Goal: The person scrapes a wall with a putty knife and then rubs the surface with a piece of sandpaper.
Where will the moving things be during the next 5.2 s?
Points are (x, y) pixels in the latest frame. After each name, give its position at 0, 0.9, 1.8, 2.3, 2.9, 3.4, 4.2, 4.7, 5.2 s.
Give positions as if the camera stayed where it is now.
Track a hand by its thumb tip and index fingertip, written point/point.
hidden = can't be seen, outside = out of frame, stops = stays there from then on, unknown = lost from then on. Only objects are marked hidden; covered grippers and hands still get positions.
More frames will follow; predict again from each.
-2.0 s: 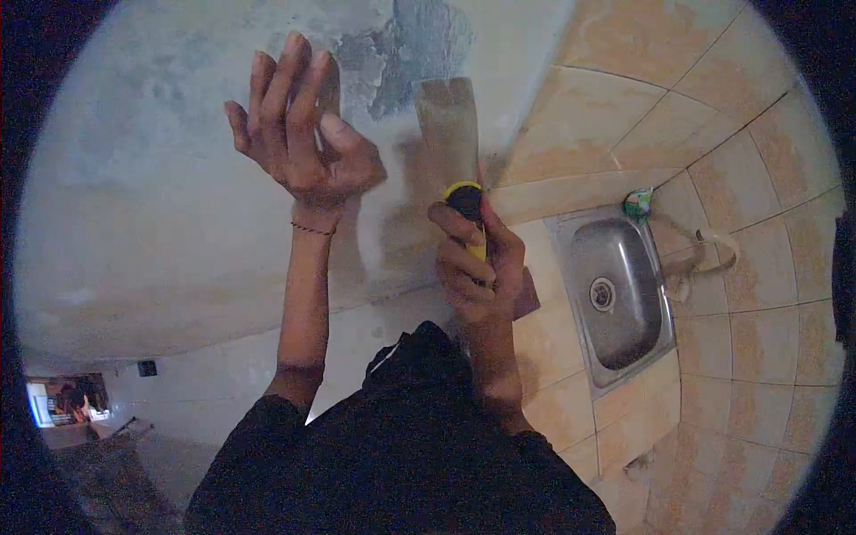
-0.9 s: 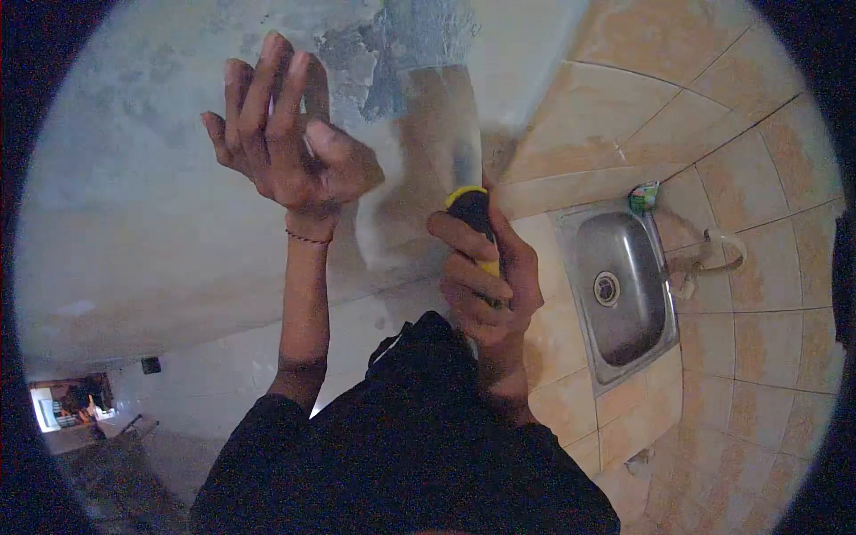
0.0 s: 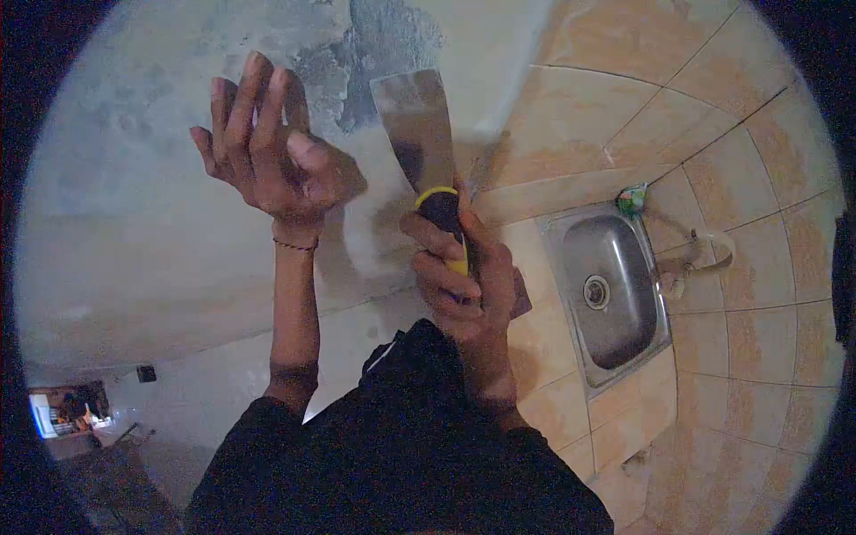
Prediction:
putty knife with black and yellow handle: (435, 193) (442, 195) (441, 192) (443, 200) (444, 201) (439, 199) (445, 190) (475, 213) (455, 210)
left hand: (293, 129)/(282, 72) (302, 126)/(289, 71) (289, 130)/(281, 75) (288, 135)/(278, 80) (303, 140)/(292, 86) (304, 141)/(283, 87) (294, 132)/(290, 76) stops
right hand: (470, 204)/(442, 179) (474, 201)/(454, 182) (475, 201)/(452, 214) (478, 203)/(458, 223) (477, 210)/(453, 193) (472, 204)/(450, 229) (477, 198)/(469, 235) (475, 236)/(473, 179) (457, 240)/(467, 186)

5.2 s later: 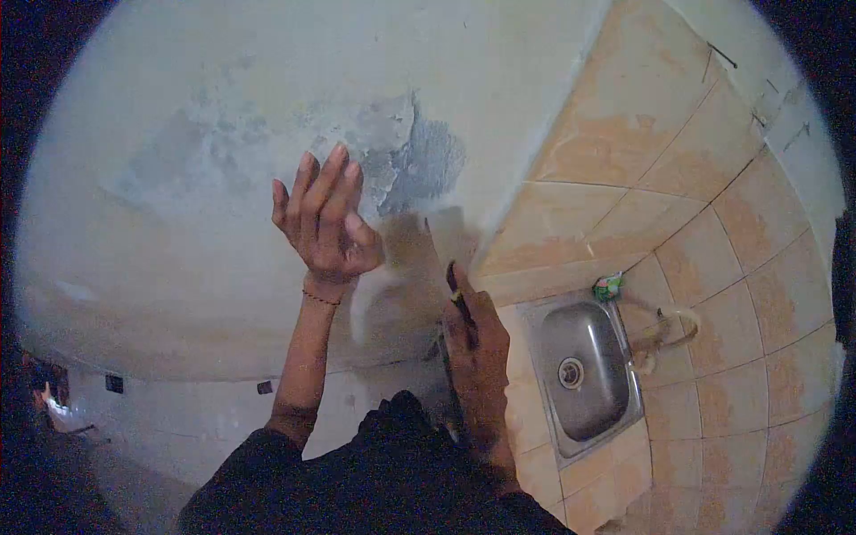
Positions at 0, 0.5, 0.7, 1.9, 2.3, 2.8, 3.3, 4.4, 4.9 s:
putty knife with black and yellow handle: (453, 286) (460, 281) (457, 278) (446, 255) (447, 269) (449, 266) (453, 263) (434, 268) (440, 259)
right hand: (453, 310)/(465, 269) (479, 295)/(468, 259) (479, 292)/(473, 245) (473, 268)/(463, 225) (472, 279)/(463, 235) (474, 281)/(468, 234) (479, 273)/(471, 229) (464, 282)/(454, 236) (467, 276)/(462, 226)

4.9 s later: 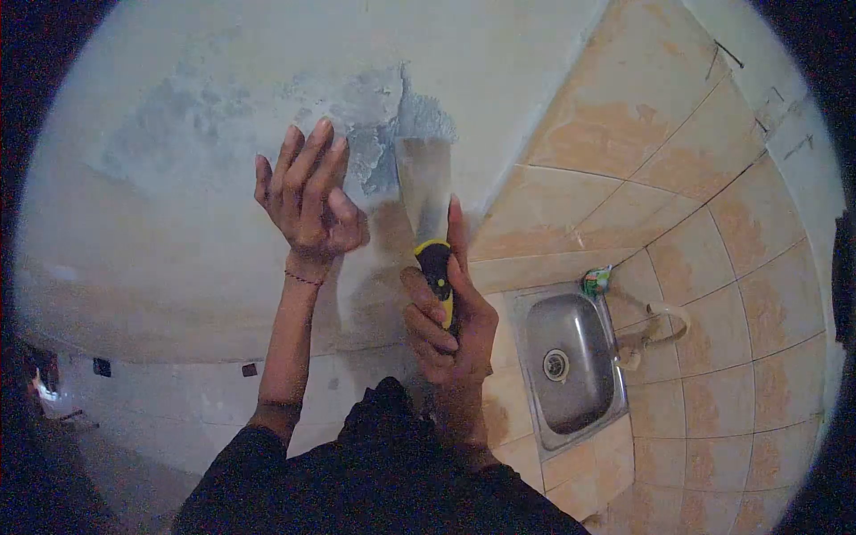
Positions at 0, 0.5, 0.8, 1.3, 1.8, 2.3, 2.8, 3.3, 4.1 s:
putty knife with black and yellow handle: (431, 243) (439, 239) (441, 236) (503, 227) (465, 240) (445, 271) (430, 261) (437, 261) (439, 264)
left hand: (328, 184)/(339, 139) (326, 185)/(340, 138) (326, 185)/(340, 138) (324, 185)/(338, 139) (321, 187)/(334, 144) (323, 189)/(330, 145) (338, 183)/(342, 137) (348, 180)/(347, 136) (343, 186)/(342, 141)
right hand: (458, 261)/(455, 210) (466, 258)/(460, 207) (467, 256)/(460, 208) (496, 251)/(521, 194) (456, 270)/(457, 220) (469, 288)/(458, 233) (455, 273)/(431, 269) (463, 270)/(449, 237) (461, 277)/(447, 241)

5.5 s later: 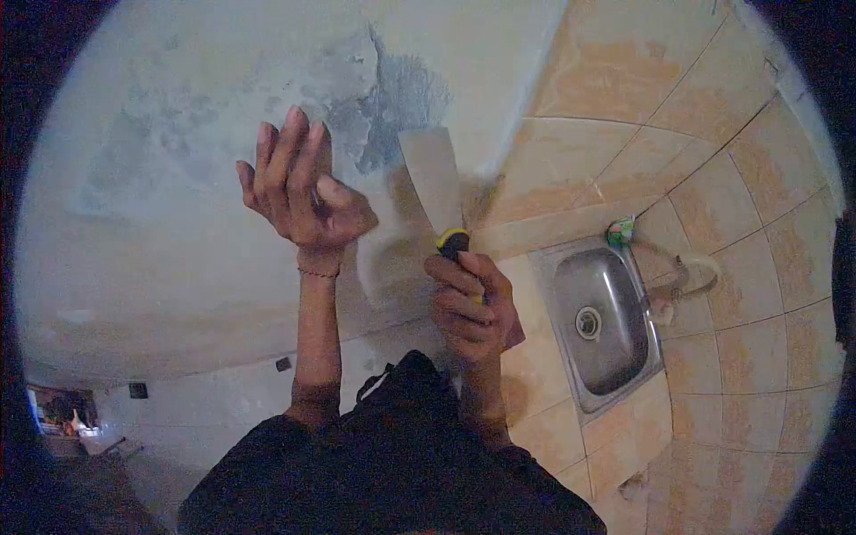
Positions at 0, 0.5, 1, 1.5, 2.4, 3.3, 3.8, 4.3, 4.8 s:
putty knife with black and yellow handle: (451, 233) (449, 229) (448, 241) (445, 235) (448, 231) (460, 226) (429, 241) (428, 239) (435, 233)
left hand: (328, 171)/(317, 123) (320, 173)/(315, 125) (295, 182)/(302, 131) (297, 175)/(308, 127) (296, 177)/(305, 131) (295, 181)/(303, 131) (298, 178)/(297, 127) (308, 172)/(300, 122) (318, 168)/(309, 120)
right hand: (464, 248)/(474, 276) (479, 234)/(458, 260) (465, 258)/(471, 207) (455, 258)/(466, 201) (456, 250)/(469, 201) (468, 239)/(454, 222) (456, 245)/(436, 255) (458, 250)/(435, 235) (465, 247)/(437, 208)

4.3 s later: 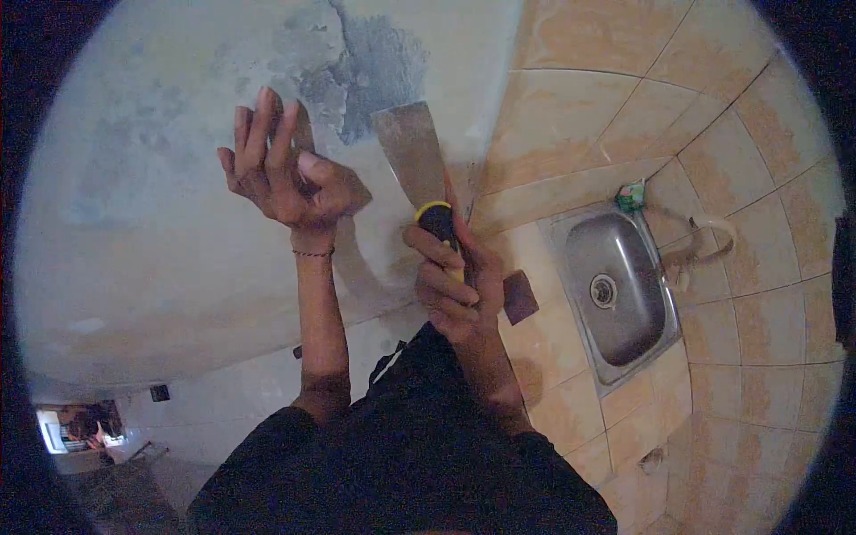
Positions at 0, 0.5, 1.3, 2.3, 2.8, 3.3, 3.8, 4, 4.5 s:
putty knife with black and yellow handle: (432, 206) (439, 200) (430, 203) (450, 193) (448, 195) (447, 189) (449, 181) (456, 189) (459, 190)
left hand: (303, 148)/(292, 102) (313, 144)/(300, 99) (313, 142)/(302, 99) (325, 141)/(312, 99) (330, 141)/(313, 98) (326, 141)/(316, 100) stops
right hand: (464, 215)/(438, 202) (470, 212)/(439, 175) (443, 227)/(444, 240) (476, 198)/(472, 226) (476, 201)/(449, 174) (474, 200)/(452, 177) (476, 194)/(453, 165) (483, 198)/(463, 173) (489, 196)/(476, 200)

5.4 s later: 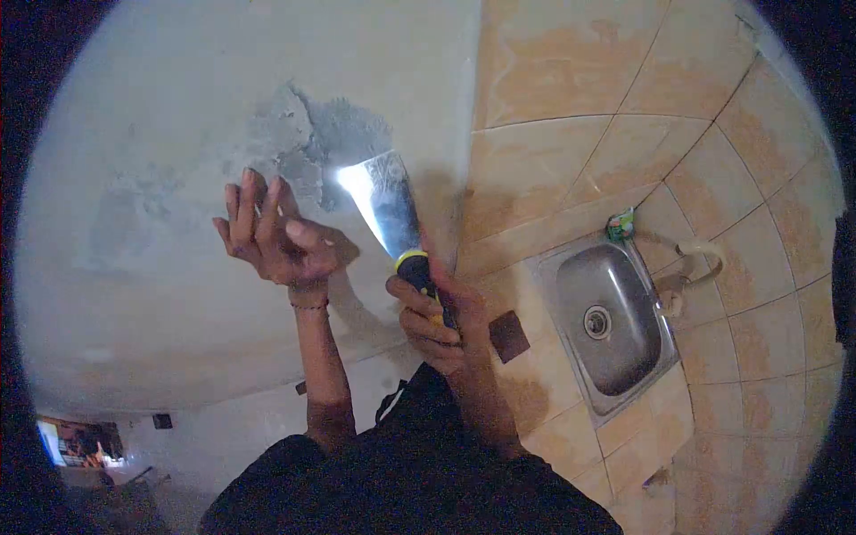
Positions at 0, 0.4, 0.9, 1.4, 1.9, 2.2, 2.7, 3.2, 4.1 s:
putty knife with black and yellow handle: (409, 254) (423, 268) (411, 283) (446, 303) (396, 287) (366, 307) (362, 311) (440, 238) (429, 225)
left hand: (286, 220)/(275, 181) (280, 223)/(261, 185) (264, 227)/(254, 186) (259, 238)/(255, 192) (267, 235)/(267, 192) (258, 238)/(256, 195) (253, 246)/(242, 203) (300, 223)/(272, 181) (268, 224)/(249, 182)
right hand: (443, 257)/(421, 272) (454, 281)/(419, 230) (412, 310)/(400, 256) (457, 328)/(453, 273) (406, 304)/(404, 266) (379, 329)/(373, 292) (376, 334)/(377, 278) (459, 245)/(444, 204) (449, 248)/(448, 195)

